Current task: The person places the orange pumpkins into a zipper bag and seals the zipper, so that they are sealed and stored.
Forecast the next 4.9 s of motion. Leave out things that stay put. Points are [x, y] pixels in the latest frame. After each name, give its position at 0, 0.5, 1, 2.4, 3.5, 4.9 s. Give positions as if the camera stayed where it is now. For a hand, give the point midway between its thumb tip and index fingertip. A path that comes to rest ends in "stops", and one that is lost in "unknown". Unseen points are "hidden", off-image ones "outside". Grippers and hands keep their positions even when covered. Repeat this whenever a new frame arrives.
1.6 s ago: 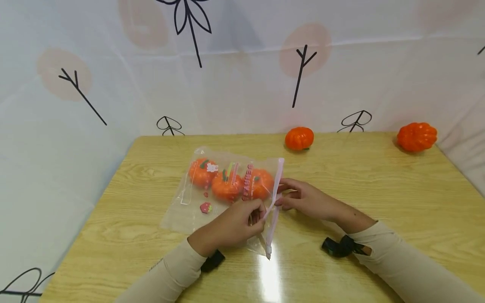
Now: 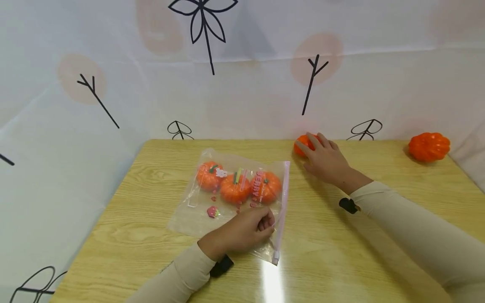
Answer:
small orange pumpkin: [307, 146] [306, 145] [309, 144] [319, 168] [298, 198] [289, 214]
right hand: [309, 154] [307, 150] [312, 145] [326, 162] [302, 189] [292, 204]

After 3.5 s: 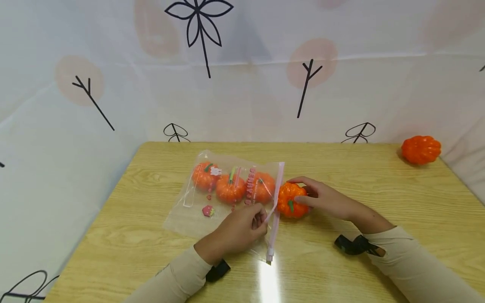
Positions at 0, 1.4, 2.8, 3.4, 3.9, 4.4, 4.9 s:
small orange pumpkin: [293, 200] [284, 216] [279, 215] [276, 214] [275, 213] [272, 214] [269, 215]
right hand: [297, 192] [288, 206] [296, 213] [294, 216] [293, 219] [291, 218] [288, 217]

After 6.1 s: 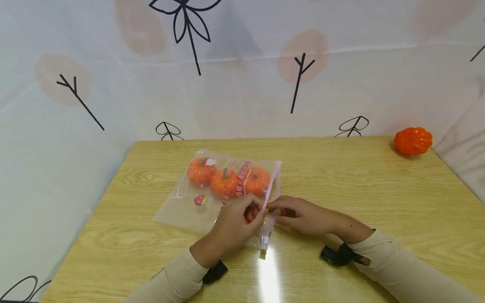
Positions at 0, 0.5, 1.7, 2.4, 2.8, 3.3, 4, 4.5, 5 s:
small orange pumpkin: [249, 213] [227, 206] stops
small orange pumpkin: [413, 141] [413, 141] [410, 141] [410, 141] [403, 142] [392, 140] [359, 143] [338, 154] [316, 171]
right hand: [277, 215] [288, 201] [407, 135] [428, 138] [419, 137] [406, 138] [372, 143] [351, 157] [330, 175]

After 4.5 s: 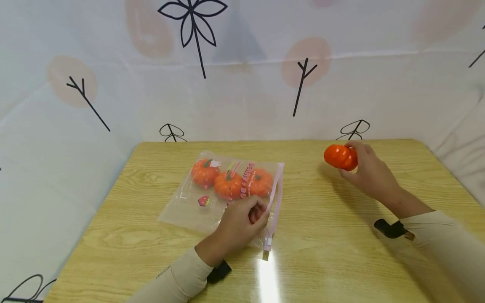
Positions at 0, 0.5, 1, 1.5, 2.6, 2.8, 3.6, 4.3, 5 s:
small orange pumpkin: [341, 157] [320, 173] [299, 196] [286, 204] [282, 211] [281, 210] [276, 210] [270, 207] [258, 206]
right hand: [353, 159] [332, 177] [311, 201] [294, 207] [291, 216] [292, 215] [290, 214] [286, 212] [282, 211]

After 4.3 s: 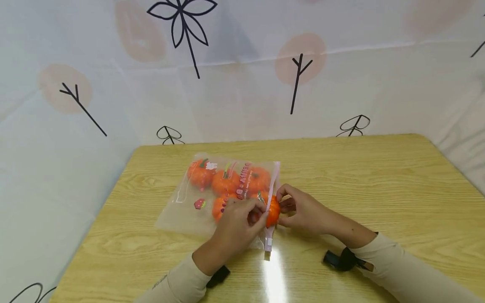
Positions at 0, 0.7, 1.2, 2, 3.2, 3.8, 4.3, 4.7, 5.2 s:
small orange pumpkin: [266, 210] [256, 209] [246, 204] stops
right hand: [284, 213] [280, 212] [281, 200] [285, 189] [282, 193] [285, 194] [289, 201] [292, 223] [288, 232]

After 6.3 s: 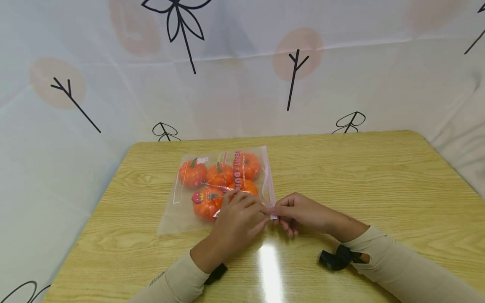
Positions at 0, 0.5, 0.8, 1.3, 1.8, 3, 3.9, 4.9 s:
clear zipper bag with pink zip: [217, 189] [218, 188] [218, 188] [218, 189] [218, 189] [224, 193] [233, 195] [240, 198]
left hand: [276, 219] [276, 219] [277, 220] [278, 220] [279, 220] [285, 233] [287, 246] [286, 256]
right hand: [281, 219] [278, 217] [278, 216] [278, 217] [278, 217] [284, 205] [292, 194] [301, 181]

